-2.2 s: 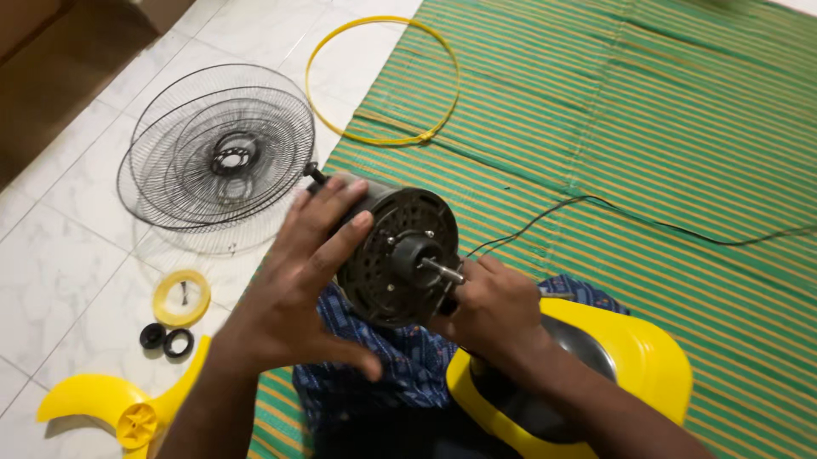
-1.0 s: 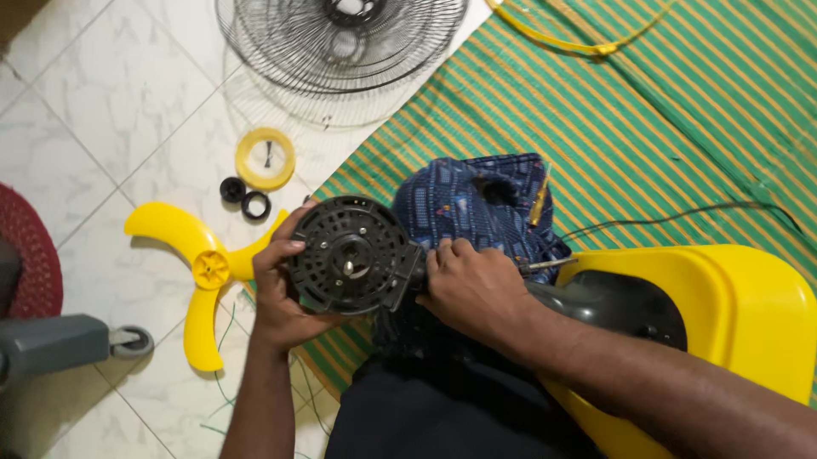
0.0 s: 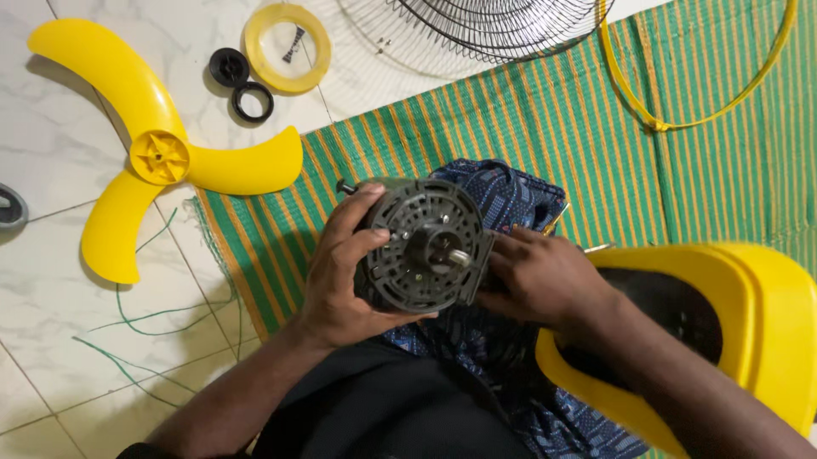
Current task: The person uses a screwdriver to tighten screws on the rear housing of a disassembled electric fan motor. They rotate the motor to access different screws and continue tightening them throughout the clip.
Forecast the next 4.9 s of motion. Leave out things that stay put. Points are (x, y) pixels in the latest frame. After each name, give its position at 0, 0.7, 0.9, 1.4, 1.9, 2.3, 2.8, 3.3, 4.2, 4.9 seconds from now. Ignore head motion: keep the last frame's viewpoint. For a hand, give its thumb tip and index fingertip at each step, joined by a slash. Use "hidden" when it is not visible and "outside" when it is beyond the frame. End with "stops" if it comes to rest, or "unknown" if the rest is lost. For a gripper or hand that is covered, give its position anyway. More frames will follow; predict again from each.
black fan motor on yellow base: (421, 247) (424, 228) (423, 230) (433, 238) (433, 250) (434, 250) (430, 240) (423, 244) (414, 242) (407, 243)
black-handled screwdriver: (590, 250) hidden hidden hidden hidden (598, 310) hidden hidden hidden hidden
left hand: (436, 313)/(388, 236) (445, 301)/(387, 215) (444, 303)/(387, 217) (450, 307)/(402, 231) (441, 311)/(394, 245) (438, 308)/(393, 258) (433, 307)/(395, 258) (433, 303)/(388, 257) (428, 308)/(386, 245) (430, 312)/(378, 248)
right hand: (474, 301)/(481, 256) (484, 287)/(487, 243) (486, 290)/(489, 247) (488, 292)/(491, 254) (532, 299)/(542, 262) (456, 330)/(454, 276) (444, 316)/(454, 280) (437, 324)/(438, 272) (414, 314)/(430, 274) (425, 316)/(432, 281)

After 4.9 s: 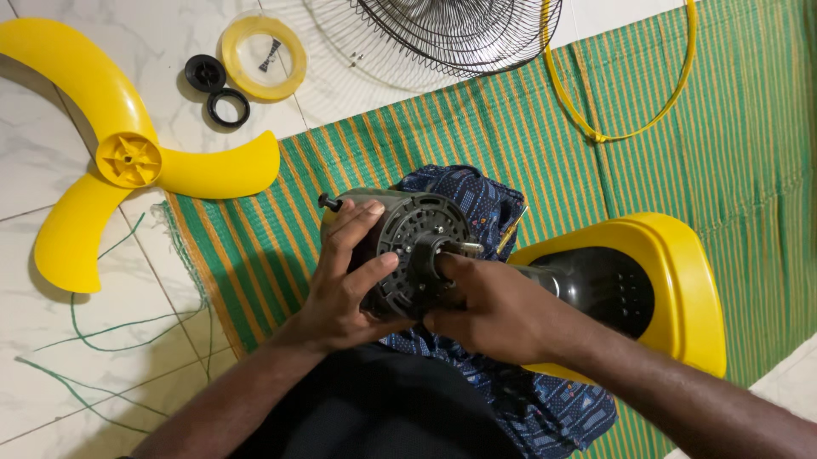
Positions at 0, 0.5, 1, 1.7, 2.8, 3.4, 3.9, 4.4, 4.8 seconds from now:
black fan motor on yellow base: (415, 252) (425, 250) (426, 250) (421, 245) (424, 255) (429, 256) (434, 268) (434, 269) (438, 254)
left hand: (430, 320)/(394, 258) (433, 318)/(398, 257) (437, 316)/(397, 257) (437, 311)/(393, 254) (435, 315)/(390, 237) (434, 318)/(381, 247) (438, 321)/(394, 223) (440, 310)/(395, 218) (438, 318)/(401, 207)
right hand: (433, 325)/(432, 290) (434, 350)/(445, 293) (449, 330)/(441, 301) (438, 285)/(439, 277) (444, 289)/(458, 270) (415, 333)/(504, 163) (428, 330)/(524, 182) (500, 331)/(559, 249) (697, 325)/(736, 289)

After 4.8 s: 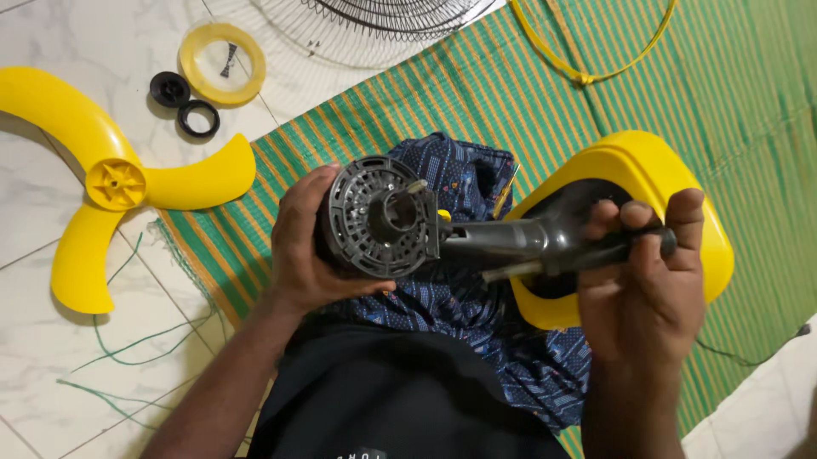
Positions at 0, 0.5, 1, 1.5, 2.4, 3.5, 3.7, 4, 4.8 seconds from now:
black-handled screwdriver: (597, 254) (478, 266) (456, 255) (452, 253) (459, 249) (457, 239) (456, 235) (454, 234) (442, 250)
right hand: (648, 248)/(688, 204) (496, 280)/(503, 284) (474, 268)/(478, 282) (475, 265)/(482, 275) (452, 268)/(471, 218) (465, 248)/(500, 207) (469, 243)/(500, 199) (466, 238)/(496, 196) (457, 265)/(453, 234)

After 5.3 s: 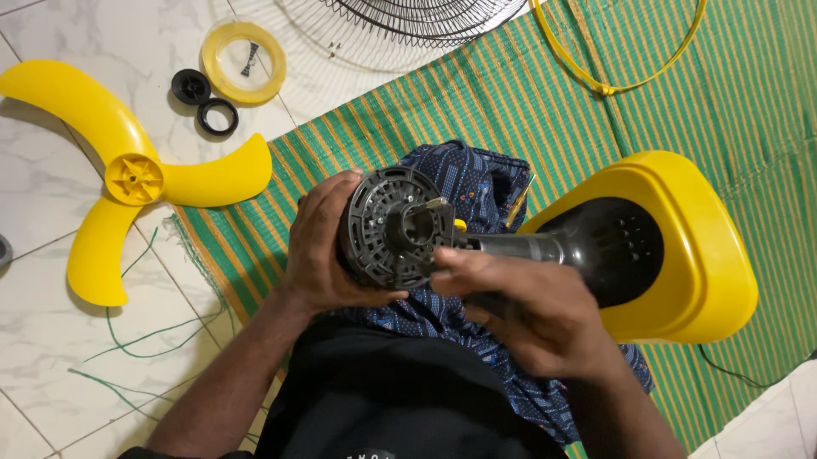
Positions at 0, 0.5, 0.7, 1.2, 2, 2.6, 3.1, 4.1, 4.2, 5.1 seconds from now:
black-handled screwdriver: (485, 298) (487, 258) (482, 252) (471, 253) (463, 250) (460, 262) (481, 254) (469, 267) (467, 261) (466, 268)
right hand: (463, 305)/(484, 236) (492, 264)/(529, 208) (479, 261)/(519, 199) (470, 264)/(508, 193) (464, 266)/(499, 219) (468, 281)/(483, 224) (499, 265)/(535, 224) (480, 280)/(498, 232) (473, 279)/(491, 236) (460, 272)/(486, 224)

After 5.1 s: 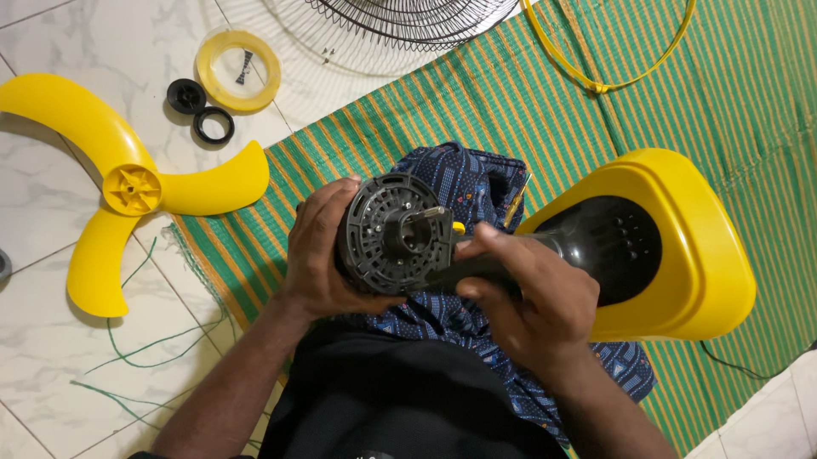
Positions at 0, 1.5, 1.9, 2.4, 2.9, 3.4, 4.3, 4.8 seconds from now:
black-handled screwdriver: (465, 273) (487, 268) (473, 252) (467, 247) (462, 259) (468, 241) (466, 258) (470, 265)
right hand: (459, 277)/(483, 229) (478, 286)/(508, 252) (466, 264)/(496, 231) (446, 256)/(482, 224) (447, 278)/(455, 222) (448, 252)/(481, 215) (439, 278)/(461, 220) (475, 275)/(494, 243)

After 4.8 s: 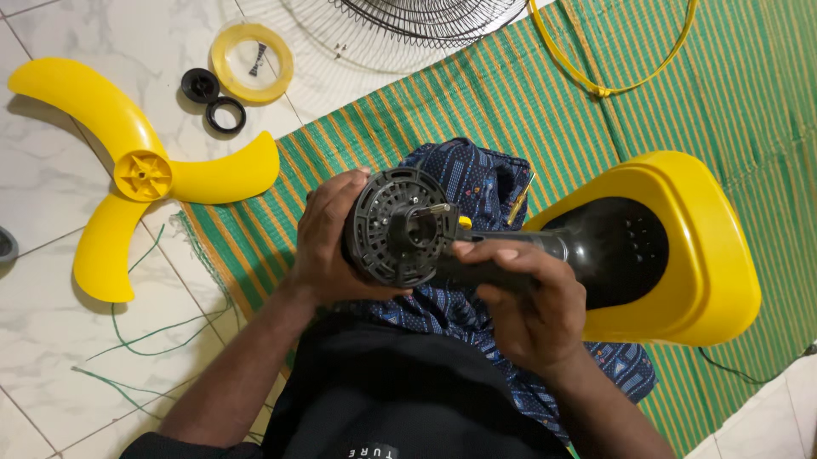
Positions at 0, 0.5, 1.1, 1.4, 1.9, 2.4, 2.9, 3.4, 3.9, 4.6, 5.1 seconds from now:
black fan motor on yellow base: (402, 227) (405, 226) (402, 227) (403, 227) (405, 231) (467, 258) (551, 285) (586, 282) (538, 195) (518, 210) (514, 208)
black-handled screwdriver: (472, 272) (480, 264) (473, 247) (458, 284) (468, 281) (485, 319) (603, 305) (595, 322) (552, 260) stops
left hand: (415, 283)/(362, 186) (416, 280)/(365, 184) (415, 285)/(363, 185) (415, 284)/(366, 185) (416, 282)/(368, 186) (465, 314)/(444, 217) (572, 363)/(650, 276) (600, 359)/(761, 280) (556, 277)/(580, 226) (513, 277)/(523, 231) (489, 247)/(511, 233)
right hand: (477, 282)/(497, 250) (476, 270)/(508, 242) (459, 252)/(490, 214) (435, 309)/(434, 249) (460, 280)/(456, 266) (455, 303)/(464, 298) (571, 303)/(611, 248) (563, 327)/(611, 264) (529, 277)/(556, 211) (552, 285)/(571, 234) (545, 288)/(563, 235)

